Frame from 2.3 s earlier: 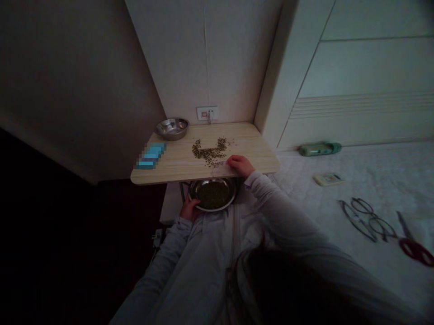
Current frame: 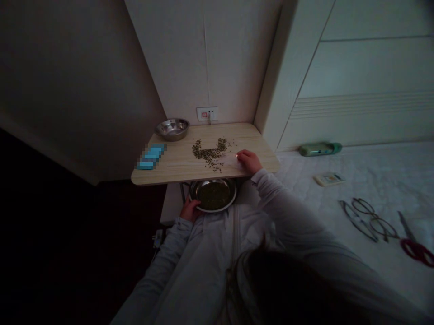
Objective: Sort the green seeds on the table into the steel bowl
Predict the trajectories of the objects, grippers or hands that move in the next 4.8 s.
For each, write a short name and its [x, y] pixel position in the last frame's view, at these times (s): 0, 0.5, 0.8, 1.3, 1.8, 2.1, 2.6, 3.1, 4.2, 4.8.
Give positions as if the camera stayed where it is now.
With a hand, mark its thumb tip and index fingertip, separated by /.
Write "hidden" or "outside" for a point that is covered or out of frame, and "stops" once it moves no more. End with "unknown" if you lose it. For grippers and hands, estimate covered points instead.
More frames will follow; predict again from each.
small clear plastic scraper: [231, 159] [231, 163] [229, 165] [228, 167] [227, 168] [227, 169] [227, 168] [229, 160] [227, 164] [226, 165]
right hand: [237, 156]/[236, 159] [240, 161]/[237, 162] [238, 163]/[236, 164] [237, 164]/[235, 165] [236, 164]/[234, 166] [236, 165]/[234, 166] [236, 164]/[234, 166] [237, 157]/[235, 159] [235, 161]/[233, 164] [234, 163]/[232, 165]

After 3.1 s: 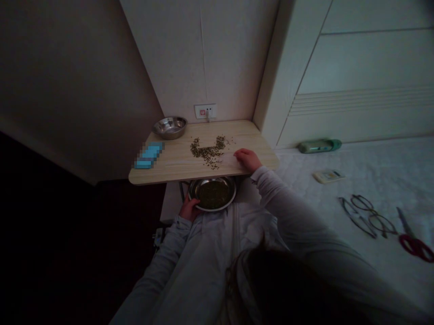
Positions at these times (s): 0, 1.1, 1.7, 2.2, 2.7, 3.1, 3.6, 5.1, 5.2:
small clear plastic scraper: [228, 158] [226, 162] [225, 164] [224, 165] [223, 164] [216, 168] [217, 163] [216, 165] [216, 166]
right hand: [236, 155]/[234, 158] [234, 160]/[233, 162] [233, 161]/[232, 163] [233, 161]/[230, 163] [232, 162]/[229, 163] [224, 165]/[221, 166] [226, 161]/[223, 161] [224, 163]/[220, 164] [224, 163]/[220, 164]

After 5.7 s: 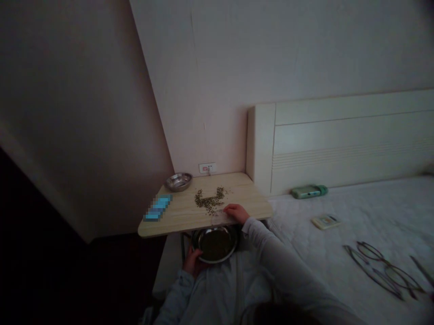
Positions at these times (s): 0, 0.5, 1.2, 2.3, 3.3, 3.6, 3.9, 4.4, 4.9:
steel bowl of green seeds: [215, 244] [217, 242] [218, 246] [211, 245] [185, 216] [185, 216] [185, 216] [180, 229] [194, 281]
small clear plastic scraper: [218, 215] [222, 208] [221, 205] [225, 204] stops
left hand: [204, 251]/[199, 237] [206, 249]/[200, 236] [205, 253]/[203, 241] [190, 247]/[191, 246] [161, 207]/[161, 207] [153, 207]/[155, 208] [170, 224]/[170, 235] [165, 247]/[162, 239] [177, 256]/[185, 246]
right hand: [226, 211]/[223, 213] [227, 204]/[227, 207] [229, 203]/[226, 204] [231, 201]/[229, 202] stops

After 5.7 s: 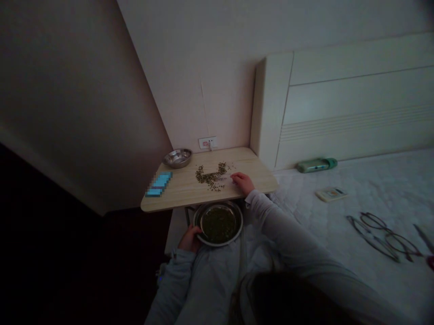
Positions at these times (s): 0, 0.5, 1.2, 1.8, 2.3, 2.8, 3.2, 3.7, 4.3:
small clear plastic scraper: [226, 181] [224, 182] [223, 184] [223, 185] [225, 184] [225, 184] [220, 187] [224, 183] [227, 183]
right hand: [232, 177]/[230, 179] [230, 180]/[228, 182] [229, 181]/[228, 184] [230, 181]/[228, 184] [231, 180]/[229, 183] [231, 180]/[230, 184] [227, 185]/[225, 186] [231, 180]/[229, 182] [233, 180]/[232, 182]

